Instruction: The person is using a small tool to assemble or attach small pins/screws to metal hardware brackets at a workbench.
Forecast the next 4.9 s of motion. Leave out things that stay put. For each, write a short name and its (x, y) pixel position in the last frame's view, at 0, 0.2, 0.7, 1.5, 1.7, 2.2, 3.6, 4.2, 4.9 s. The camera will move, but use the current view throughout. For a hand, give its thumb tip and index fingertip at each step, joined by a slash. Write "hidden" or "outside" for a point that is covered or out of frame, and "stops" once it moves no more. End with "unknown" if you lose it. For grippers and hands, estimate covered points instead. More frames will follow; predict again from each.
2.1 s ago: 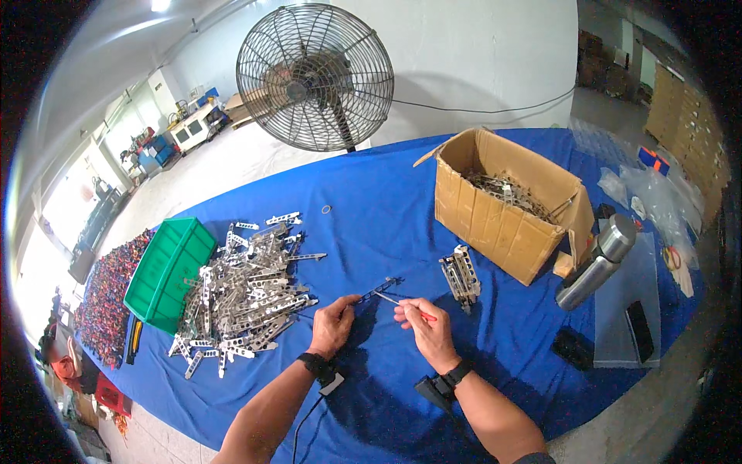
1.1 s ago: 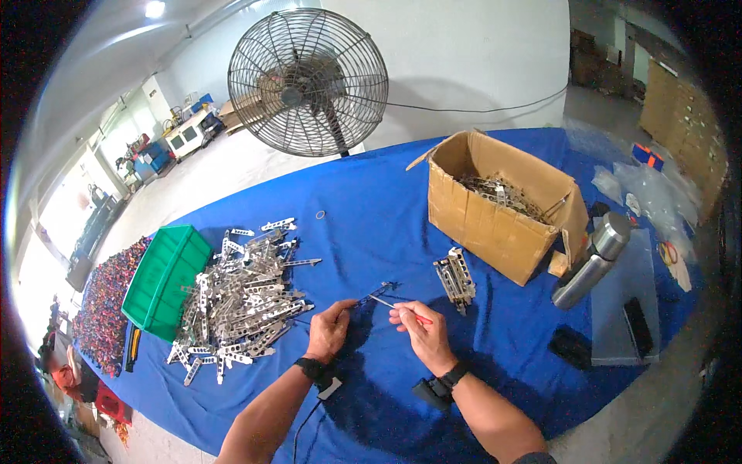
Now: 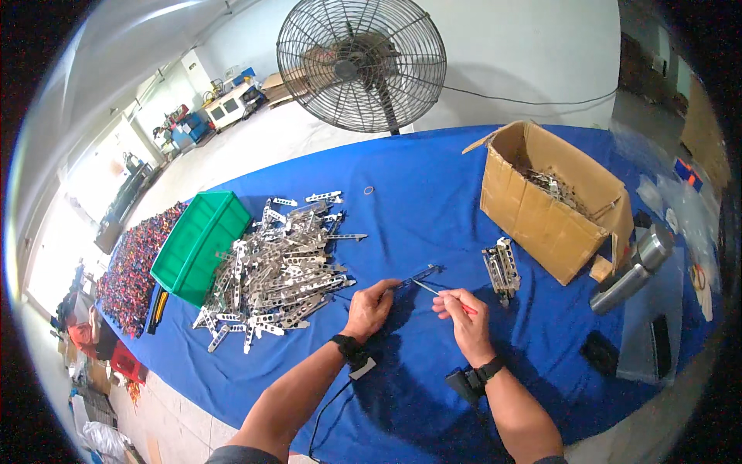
right hand: (449, 294)/(439, 293) (452, 292)/(442, 291) (456, 293)/(447, 292) (465, 298)/(456, 295) (466, 295)/(457, 293) (466, 297)/(457, 294) (463, 298)/(454, 294) (466, 296)/(457, 295) (458, 300)/(449, 299)

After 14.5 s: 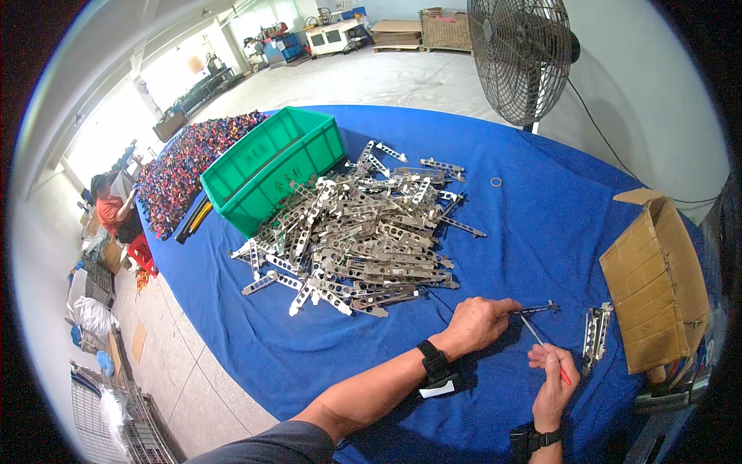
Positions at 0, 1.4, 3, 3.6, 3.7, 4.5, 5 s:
small metal file with red handle: (544, 347) (543, 348) (609, 371) (567, 351) (571, 351) (566, 349) (561, 346)
perforated metal bracket: (464, 227) (464, 227) (464, 227) (464, 227) (467, 232) (490, 267) (502, 308)
left hand: (506, 314)/(517, 303) (505, 316)/(517, 305) (505, 300)/(516, 287) (475, 248)/(482, 237) (475, 245)/(479, 238) (491, 268)/(496, 259) (476, 314)/(479, 297)
right hand: (554, 352)/(544, 347) (554, 354)/(543, 348) (614, 349)/(603, 361) (587, 345)/(573, 358) (587, 344)/(572, 358) (580, 341)/(568, 353) (575, 339)/(561, 344)

